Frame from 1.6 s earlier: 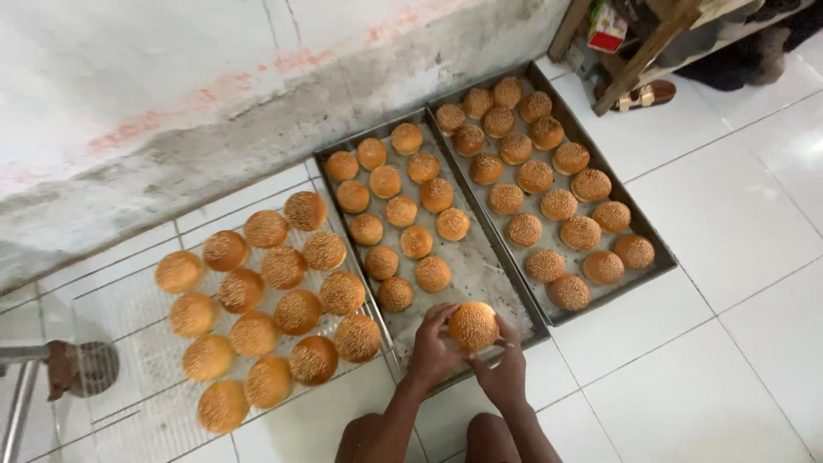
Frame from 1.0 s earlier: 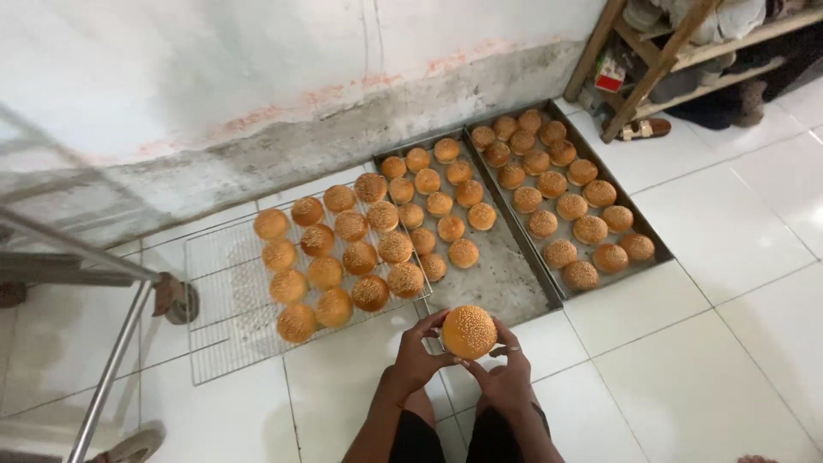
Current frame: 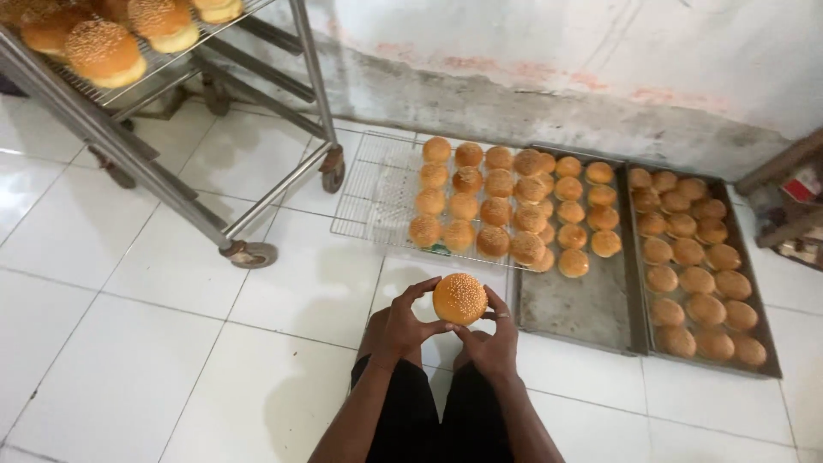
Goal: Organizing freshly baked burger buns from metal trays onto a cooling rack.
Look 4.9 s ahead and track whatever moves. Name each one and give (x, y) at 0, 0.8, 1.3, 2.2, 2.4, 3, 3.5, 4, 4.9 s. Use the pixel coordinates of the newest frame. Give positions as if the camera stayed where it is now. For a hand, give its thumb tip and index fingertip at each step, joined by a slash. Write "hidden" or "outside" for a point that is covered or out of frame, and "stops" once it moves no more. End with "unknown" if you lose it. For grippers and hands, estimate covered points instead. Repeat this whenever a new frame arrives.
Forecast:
sesame burger bun: (459, 298) (431, 223) (411, 164) (405, 149) stops
left hand: (453, 329)/(439, 279) (430, 247)/(413, 215) (411, 184)/(397, 159) (410, 168)/(391, 145) (410, 167)/(389, 143) (408, 186)/(388, 164) (412, 221)/(395, 195) (428, 268)/(412, 236) (515, 356)/(506, 313)
right hand: (451, 326)/(486, 288) (428, 248)/(450, 214) (411, 182)/(426, 153) (407, 166)/(417, 132) (409, 164)/(416, 132) (427, 179)/(441, 157) (462, 219)/(476, 201) (485, 259)/(498, 242) (562, 366)/(583, 346)

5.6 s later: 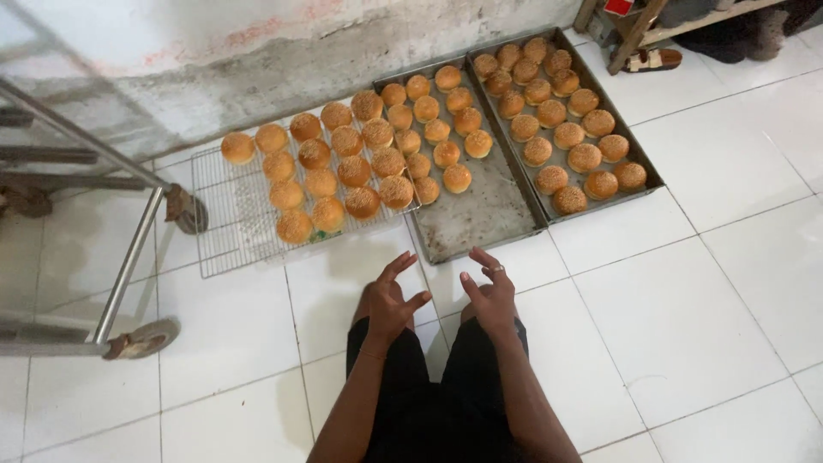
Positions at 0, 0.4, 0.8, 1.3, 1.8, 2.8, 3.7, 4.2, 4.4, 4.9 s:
sesame burger bun: (457, 179) (457, 179) (457, 179) (457, 179) (456, 177) (464, 172) (484, 169) (475, 174) (460, 187) (396, 235)
left hand: (432, 296)/(407, 254) (458, 257)/(441, 222) (473, 218)/(459, 188) (466, 193)/(447, 167) (456, 191)/(445, 167) (466, 185)/(452, 162) (482, 186)/(468, 153) (475, 196)/(455, 155) (463, 212)/(437, 171) (407, 262)/(371, 223)
right hand: (464, 274)/(476, 250) (482, 246)/(496, 224) (480, 210)/(495, 190) (467, 188)/(478, 166) (456, 186)/(466, 161) (463, 184)/(474, 162) (477, 183)/(496, 153) (470, 194)/(491, 152) (457, 212)/(479, 165) (398, 263)/(411, 212)

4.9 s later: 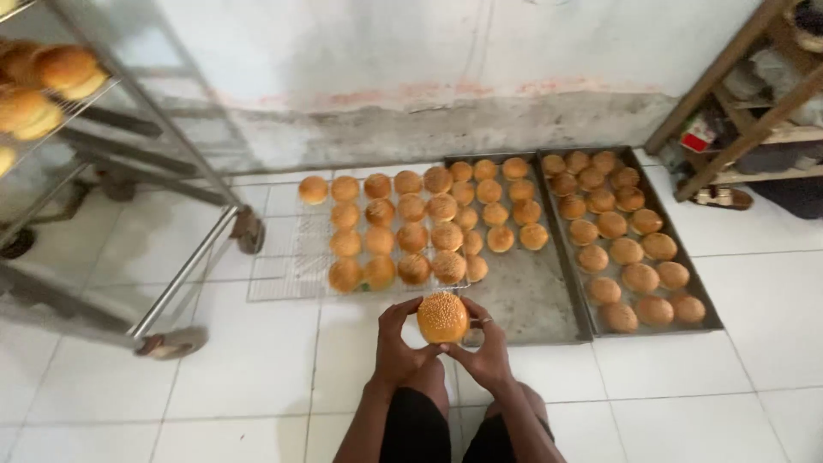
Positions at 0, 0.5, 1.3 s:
sesame burger bun: (442, 318) (385, 341) (321, 292)
left hand: (449, 348)/(423, 302) (394, 372)/(359, 326) (329, 319)/(296, 282)
right hand: (440, 347)/(462, 298) (387, 371)/(403, 315) (324, 317)/(337, 270)

